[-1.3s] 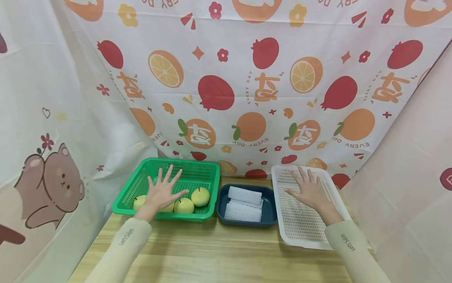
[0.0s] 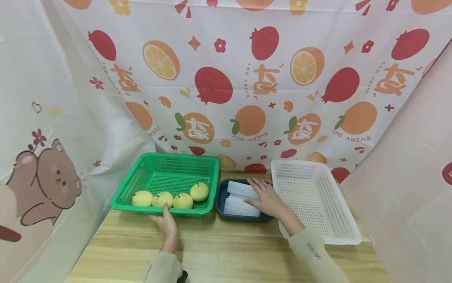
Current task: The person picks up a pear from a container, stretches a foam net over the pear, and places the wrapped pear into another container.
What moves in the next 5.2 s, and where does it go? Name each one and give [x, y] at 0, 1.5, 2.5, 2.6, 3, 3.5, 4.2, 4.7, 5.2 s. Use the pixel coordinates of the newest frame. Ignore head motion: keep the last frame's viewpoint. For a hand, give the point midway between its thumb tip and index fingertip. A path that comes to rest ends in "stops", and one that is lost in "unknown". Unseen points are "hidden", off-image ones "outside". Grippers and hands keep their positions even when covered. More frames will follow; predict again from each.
yellow pear: [199, 192] [199, 192] [199, 192] [199, 191] [198, 192] [198, 192] [193, 197] [196, 194] [218, 189]
right hand: [235, 190] [193, 187] [185, 190] [185, 191] [186, 193] [187, 188] [181, 184] [194, 177] [210, 179]

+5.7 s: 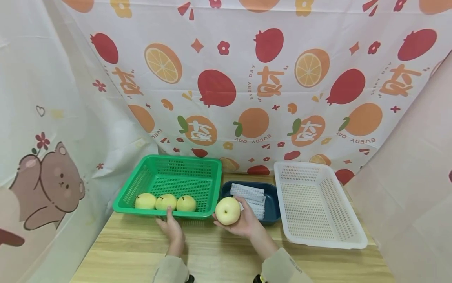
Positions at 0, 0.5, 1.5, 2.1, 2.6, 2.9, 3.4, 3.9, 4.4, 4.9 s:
yellow pear: [227, 211] [240, 225] [248, 238] [244, 244] stops
right hand: [216, 200] [228, 213] [234, 228] [228, 239] [228, 242] [230, 243] [232, 243] [233, 242] [241, 236] [241, 215]

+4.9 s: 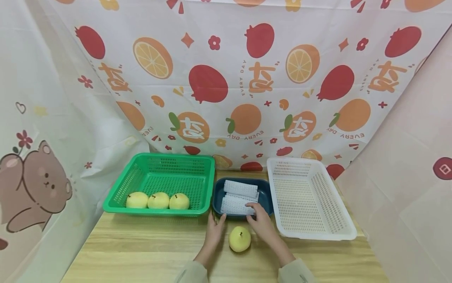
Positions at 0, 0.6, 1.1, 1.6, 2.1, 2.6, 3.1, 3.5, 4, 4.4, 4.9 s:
white foam net sleeve: [239, 206] [239, 206] [238, 206] [237, 204] [238, 205] [238, 205] [234, 208] [237, 211] [237, 220] [234, 230] [242, 233]
left hand: [206, 212] [207, 211] [207, 211] [208, 210] [207, 211] [209, 221] [223, 220] [223, 221] [217, 213] [221, 212] [227, 223]
right hand: [234, 211] [236, 202] [235, 206] [237, 204] [240, 208] [239, 210] [233, 212] [233, 213] [233, 214] [227, 220] [235, 215]

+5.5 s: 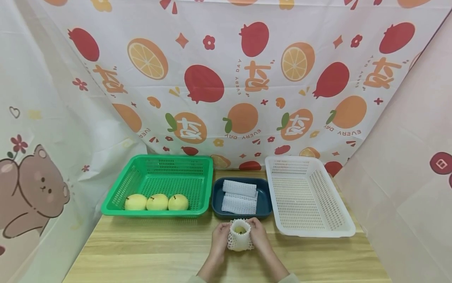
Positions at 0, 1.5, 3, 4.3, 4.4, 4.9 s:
left hand: [220, 226] [217, 228] [213, 233] [228, 240] [228, 240] [226, 235]

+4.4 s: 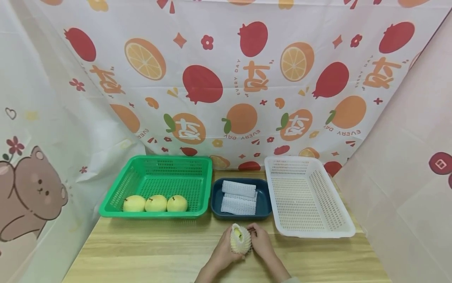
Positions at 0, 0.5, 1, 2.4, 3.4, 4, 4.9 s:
yellow pear: [241, 241] [240, 234] [236, 218] [238, 211] [245, 219] stops
white foam net sleeve: [241, 239] [240, 233] [236, 218] [238, 211] [246, 218] [246, 220] [243, 221]
left hand: [227, 242] [226, 236] [221, 218] [220, 213] [231, 225] [227, 221] [224, 223]
right hand: [238, 232] [238, 227] [238, 216] [238, 211] [235, 217] stops

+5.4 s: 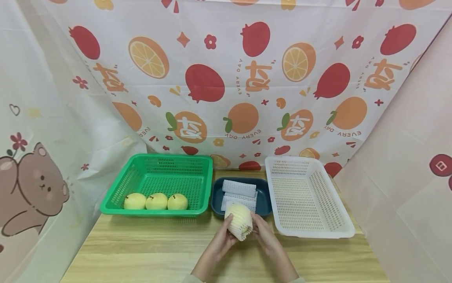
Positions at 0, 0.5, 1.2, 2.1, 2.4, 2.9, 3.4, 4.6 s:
yellow pear: [239, 219] [237, 217] [239, 223] [244, 225] [243, 226] [248, 223] [277, 206] [292, 207]
white foam net sleeve: [239, 220] [236, 217] [239, 222] [245, 224] [243, 224] [248, 222] [277, 206] [293, 207]
left hand: [223, 217] [221, 218] [225, 224] [231, 226] [231, 227] [233, 225] [236, 221] [266, 225]
right hand: [238, 215] [239, 213] [233, 220] [236, 221] [236, 222] [240, 220] [270, 204] [285, 204]

